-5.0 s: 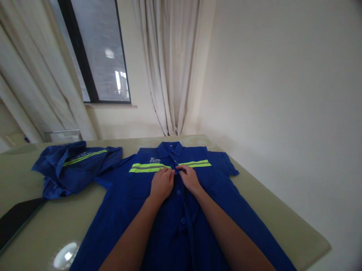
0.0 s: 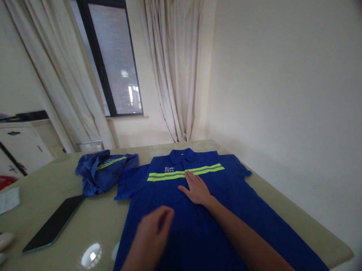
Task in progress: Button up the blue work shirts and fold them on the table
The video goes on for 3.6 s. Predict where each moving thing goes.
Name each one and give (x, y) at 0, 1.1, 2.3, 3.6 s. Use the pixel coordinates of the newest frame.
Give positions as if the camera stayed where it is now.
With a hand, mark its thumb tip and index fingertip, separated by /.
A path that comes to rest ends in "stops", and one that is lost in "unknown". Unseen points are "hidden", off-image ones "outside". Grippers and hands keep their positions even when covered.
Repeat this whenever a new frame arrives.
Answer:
left hand: (171, 215)/(174, 211) (138, 178)/(137, 177) (165, 197)/(162, 182) (195, 191)/(192, 179)
right hand: (179, 185)/(185, 173) (179, 186)/(184, 173) (179, 187)/(184, 173) (228, 167)/(220, 160)

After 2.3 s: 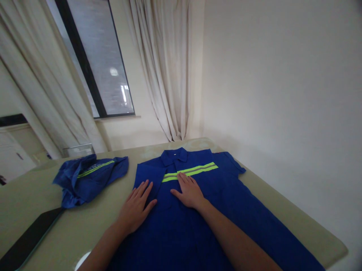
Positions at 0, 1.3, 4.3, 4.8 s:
blue work shirt with CEVA logo: (187, 215) (187, 212) (166, 199) (168, 193)
left hand: (156, 202)/(153, 185) (189, 193)/(185, 181) (106, 175)/(104, 183) (113, 216)/(108, 204)
right hand: (171, 190)/(177, 174) (222, 165)/(214, 158) (222, 149)/(222, 150) (220, 180)/(219, 176)

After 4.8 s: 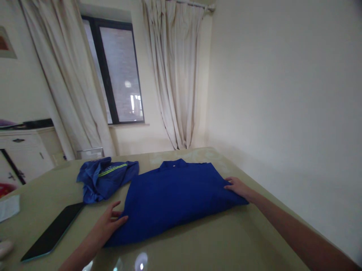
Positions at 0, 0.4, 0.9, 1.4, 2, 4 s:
blue work shirt with CEVA logo: (175, 197) (179, 221) (179, 213) (176, 213) (175, 217) (173, 215)
right hand: (225, 189)/(224, 185) (219, 184)/(223, 186) (219, 164)/(219, 165) (191, 207)/(189, 188) (201, 211)/(200, 193) (202, 182)/(202, 174)

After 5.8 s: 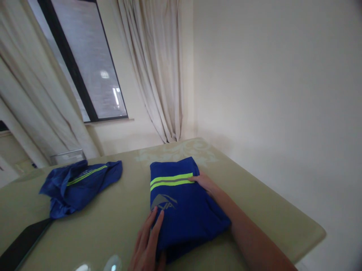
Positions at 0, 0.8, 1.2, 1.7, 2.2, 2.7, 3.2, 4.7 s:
blue work shirt with CEVA logo: (182, 205) (183, 211) (178, 213) (179, 209) (181, 203) (182, 207) (179, 194) (198, 153)
blue work shirt with chest pockets: (76, 187) (76, 187) (76, 187) (76, 187) (76, 187) (76, 187) (76, 187) (165, 214)
left hand: (152, 244)/(162, 214) (149, 250)/(171, 227) (149, 261)/(168, 242) (156, 252)/(175, 235) (196, 228)/(203, 213) (174, 217)/(175, 199) (125, 194)/(125, 185) (139, 190)/(142, 188)
right hand: (187, 178)/(186, 175) (190, 181)/(190, 168) (188, 176)/(189, 163) (187, 171)/(186, 164) (190, 176)/(191, 164) (196, 163)/(195, 157) (141, 251)/(140, 216) (170, 198)/(170, 189)

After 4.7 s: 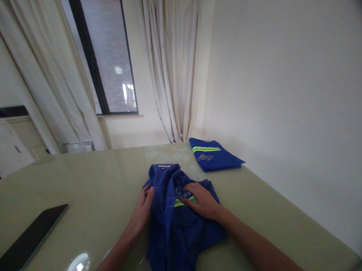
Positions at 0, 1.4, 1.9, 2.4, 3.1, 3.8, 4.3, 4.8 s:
blue work shirt with chest pockets: (178, 215) (181, 232) (183, 232) (173, 222) (165, 182) (159, 178) (163, 182) (189, 215)
left hand: (152, 187)/(154, 185) (153, 191)/(153, 184) (146, 208)/(149, 203) (119, 180)/(123, 171) (141, 224)/(138, 201) (145, 201)/(144, 189) (143, 184)/(144, 184) (170, 225)/(177, 217)
right hand: (183, 199)/(182, 189) (182, 191)/(183, 190) (201, 172)/(199, 172) (221, 160)/(218, 155) (190, 193)/(192, 177) (179, 194)/(183, 169) (189, 193)/(183, 193) unknown

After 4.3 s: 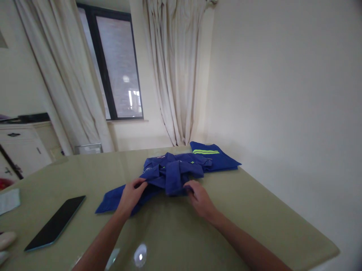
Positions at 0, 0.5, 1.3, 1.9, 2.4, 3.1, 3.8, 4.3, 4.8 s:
blue work shirt with chest pockets: (165, 179) (187, 206) (180, 206) (180, 206) (183, 204) (170, 196) (164, 184) (161, 186) (160, 187)
left hand: (148, 180)/(149, 181) (170, 213)/(176, 208) (97, 191)/(99, 187) (123, 199)/(119, 200) (146, 190)/(146, 186) (160, 191)/(156, 179) (158, 192)/(156, 182) (156, 199)/(156, 190) (169, 216)/(172, 215)

